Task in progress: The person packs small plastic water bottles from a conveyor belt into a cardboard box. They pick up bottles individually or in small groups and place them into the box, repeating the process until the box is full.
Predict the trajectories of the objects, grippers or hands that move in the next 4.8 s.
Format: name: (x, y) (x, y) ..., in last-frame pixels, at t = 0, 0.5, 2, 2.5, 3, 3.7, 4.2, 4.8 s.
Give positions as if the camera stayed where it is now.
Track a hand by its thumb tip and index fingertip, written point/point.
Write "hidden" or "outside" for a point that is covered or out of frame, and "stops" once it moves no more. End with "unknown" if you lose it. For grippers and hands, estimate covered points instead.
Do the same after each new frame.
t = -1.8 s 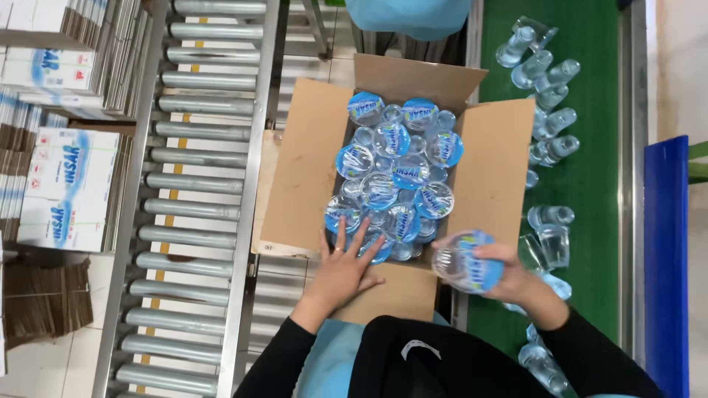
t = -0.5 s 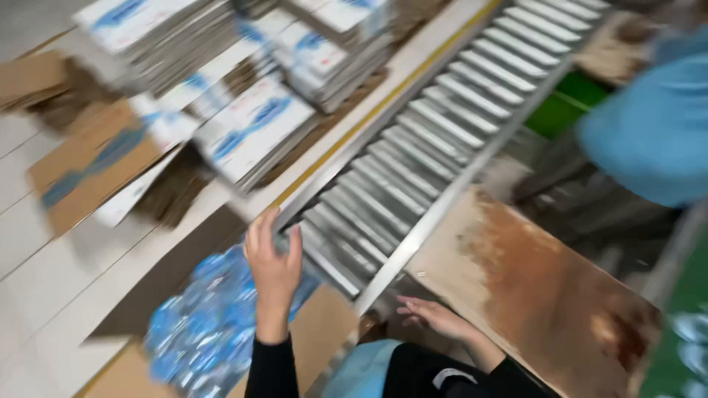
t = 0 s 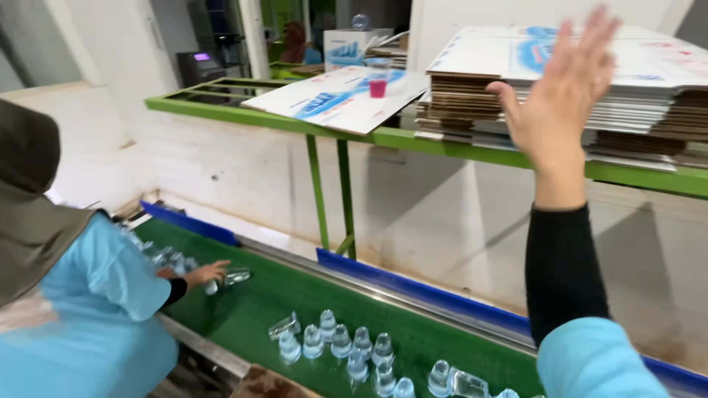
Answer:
cardboard box: (542, 55) (357, 165) outside outside outside outside outside outside
bunch of water cups: hidden hidden (220, 332) (220, 332) (220, 332) (220, 332) (220, 332) (412, 333)
right hand: (485, 109)/(520, 87) (468, 203)/(453, 192) outside outside/(275, 368) outside outside outside outside

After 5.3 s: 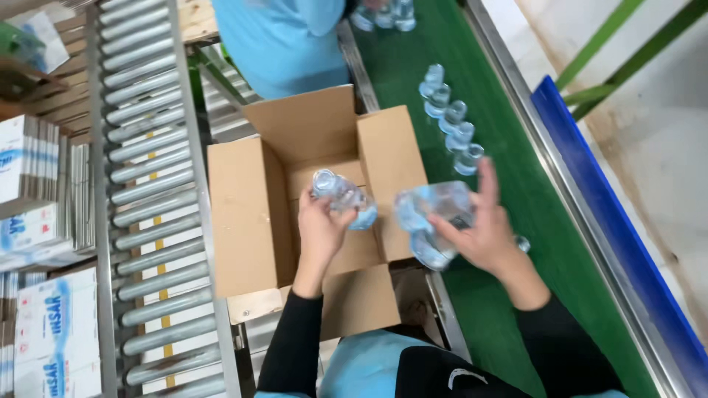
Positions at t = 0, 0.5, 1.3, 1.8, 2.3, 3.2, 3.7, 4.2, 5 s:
bunch of water cups: (343, 197) (303, 185) (327, 195) stops
bunch of water cups: (434, 219) (346, 204) (371, 218) stops
bunch of water cups: (465, 148) (465, 148) (519, 236) (404, 241) (324, 225) stops
bunch of water cups: hidden (501, 279) (563, 349) (518, 247) (354, 242) (366, 247) stops
bunch of water cups: (436, 91) (436, 91) (436, 91) (436, 91) (436, 91) (536, 265) (346, 170) (356, 175) (356, 175)
bunch of water cups: hidden hidden (467, 72) (467, 72) (467, 72) (467, 72) (467, 72) (501, 223) (380, 229)
bunch of water cups: hidden hidden hidden hidden hidden hidden hidden (443, 155) (462, 206)
left hand: (362, 220)/(346, 203) (322, 195)/(316, 188) (533, 263)/(522, 237) (409, 278)/(401, 256) (349, 237)/(333, 224) (447, 244)/(443, 224) (387, 298)/(359, 287) (381, 301)/(359, 283) (387, 314)/(355, 299)
right hand: (428, 231)/(463, 172) (341, 222)/(331, 194) (574, 327)/(571, 336) (512, 241)/(533, 232) (356, 262)/(349, 234) (534, 273)/(546, 258) (353, 164)/(341, 151) (490, 222)/(492, 221) (385, 237)/(383, 197)

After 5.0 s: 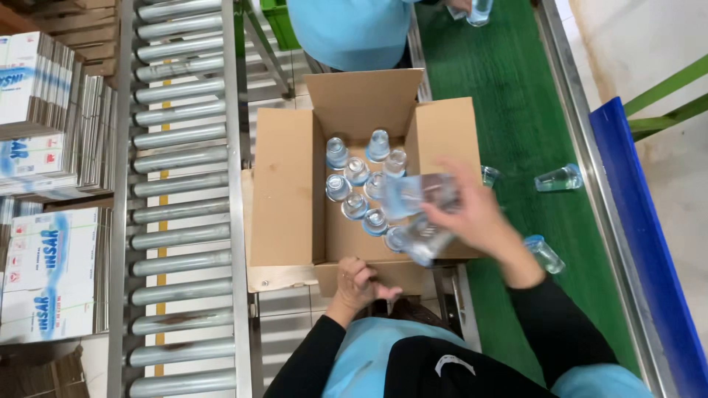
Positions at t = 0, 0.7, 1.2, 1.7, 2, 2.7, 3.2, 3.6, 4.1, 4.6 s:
bunch of water cups: (420, 212) (350, 243) (350, 243) (350, 243) hidden hidden hidden hidden hidden hidden
bunch of water cups: (488, 204) (496, 252) outside (541, 364) (516, 247) (399, 158) hidden hidden hidden hidden
bunch of water cups: (559, 178) (559, 178) (619, 284) (613, 265) (376, 136) (370, 151) hidden hidden hidden hidden
bunch of water cups: hidden hidden hidden hidden (570, 85) (570, 85) (570, 85) (647, 179) (587, 166) (506, 140)
bunch of water cups: hidden hidden hidden hidden (570, 115) (570, 115) (570, 115) outside outside (675, 166)
left hand: (402, 298)/(372, 278) (496, 313)/(503, 293) (591, 311)/(575, 284) (572, 311)/(571, 270) (403, 175)/(374, 149) (383, 173)/(379, 166) (390, 209)/(388, 201) (541, 229)/(576, 208) (509, 175)/(509, 187) (448, 226)/(401, 175)
right hand: (420, 222)/(425, 181) (484, 266)/(519, 268) outside (521, 390)/(532, 360) (489, 286)/(506, 245) (487, 223)/(488, 211) (510, 270)/(517, 256) (524, 265)/(554, 237) (537, 295)/(560, 281) (543, 218)/(576, 213)

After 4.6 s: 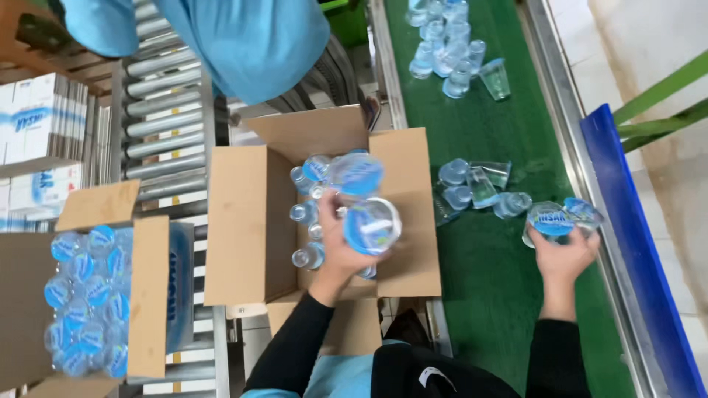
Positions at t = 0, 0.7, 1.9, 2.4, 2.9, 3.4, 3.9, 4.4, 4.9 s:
bunch of water cups: (364, 201) (275, 221) hidden hidden hidden hidden hidden hidden hidden
bunch of water cups: (562, 219) (247, 210) hidden hidden hidden hidden hidden hidden hidden
bunch of water cups: hidden (476, 238) (484, 289) outside (216, 278) (323, 229) hidden hidden hidden
bunch of water cups: hidden hidden (505, 367) (554, 372) (308, 258) (362, 249) hidden hidden hidden
bunch of water cups: hidden hidden hidden hidden hidden hidden (500, 312) (482, 361) (304, 194)
bunch of water cups: hidden hidden hidden hidden hidden hidden (534, 331) (520, 354) (337, 182)
left hand: (396, 254)/(348, 201) (354, 230)/(356, 228) (496, 335)/(500, 327) outside (212, 337)/(225, 264) (335, 269)/(341, 241) (481, 358)/(495, 313) (474, 392)/(470, 361) (326, 213)/(305, 199)
right hand: (526, 230)/(562, 224) (360, 217)/(351, 186) (496, 387)/(514, 371) outside (295, 303)/(309, 254) (330, 301)/(349, 287) (512, 337)/(541, 316) (508, 360)/(525, 338) (336, 200)/(323, 173)

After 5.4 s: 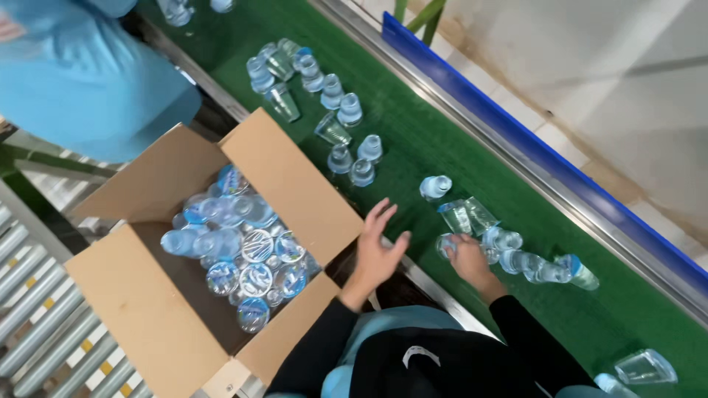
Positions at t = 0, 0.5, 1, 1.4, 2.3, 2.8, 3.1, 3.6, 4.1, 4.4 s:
bunch of water cups: (366, 160) (411, 182) (325, 268) (231, 280) (234, 290) (234, 290) (234, 290) (234, 290) (234, 290) hidden
bunch of water cups: (451, 243) (476, 264) (399, 213) (260, 245) (264, 251) (264, 251) (264, 251) (264, 251) (264, 251) hidden
bunch of water cups: hidden hidden hidden (387, 208) (389, 216) (319, 325) outside outside (232, 338) (256, 297)
bunch of water cups: hidden hidden hidden (399, 234) (513, 272) (388, 204) (193, 196) (213, 194) stops
left hand: (393, 231)/(381, 206) (425, 192)/(415, 182) (348, 291)/(328, 270) (266, 283)/(234, 273) (390, 245)/(407, 227) (332, 358)/(328, 318) outside outside/(192, 397) (243, 364)/(229, 336) (287, 330)/(280, 309)
right hand: (433, 249)/(442, 234) (477, 264)/(483, 250) (403, 223)/(413, 206) (276, 261)/(253, 245) (509, 254)/(523, 245) (393, 216)/(394, 186) (219, 191)/(181, 195) (315, 263)/(295, 246) (298, 303)/(295, 264) (388, 261)/(393, 261)

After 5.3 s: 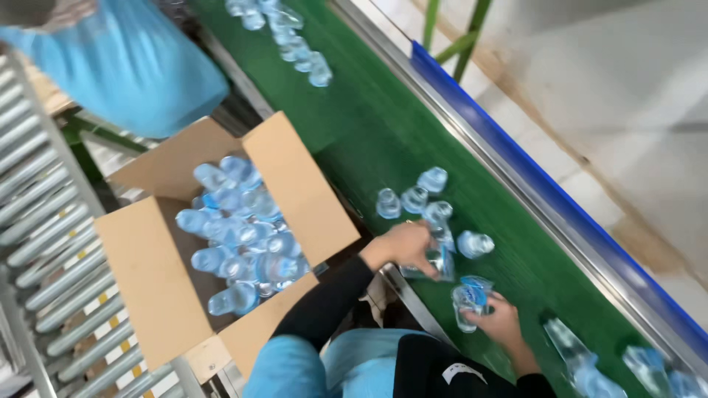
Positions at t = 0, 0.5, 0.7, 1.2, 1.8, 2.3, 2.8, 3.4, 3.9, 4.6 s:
bunch of water cups: (429, 260) (176, 193) (178, 192) (330, 176) (330, 176) hidden hidden hidden hidden hidden
bunch of water cups: (471, 301) (269, 171) (277, 186) (372, 164) (233, 165) hidden hidden hidden hidden hidden
bunch of water cups: hidden hidden hidden hidden (492, 286) (519, 318) (548, 342) (105, 252) (169, 253) (161, 263)
bunch of water cups: hidden hidden hidden hidden (528, 328) (528, 328) outside (333, 282) (235, 235) (211, 234)
left hand: (426, 283)/(421, 261) (208, 195)/(153, 205) (219, 203)/(194, 190) (386, 279)/(386, 276) (266, 284)/(272, 253) (532, 287)/(501, 295) (568, 348)/(539, 344) (215, 249)/(150, 234) (203, 278)/(180, 265) (311, 230)/(294, 205)
right hand: (461, 315)/(469, 305) (260, 221)/(254, 184) (276, 218)/(273, 190) (342, 177)/(350, 170) (384, 258)/(388, 248) (437, 353)/(433, 357) outside (344, 331)/(325, 287) (243, 273)/(242, 228) (411, 253)/(417, 246)

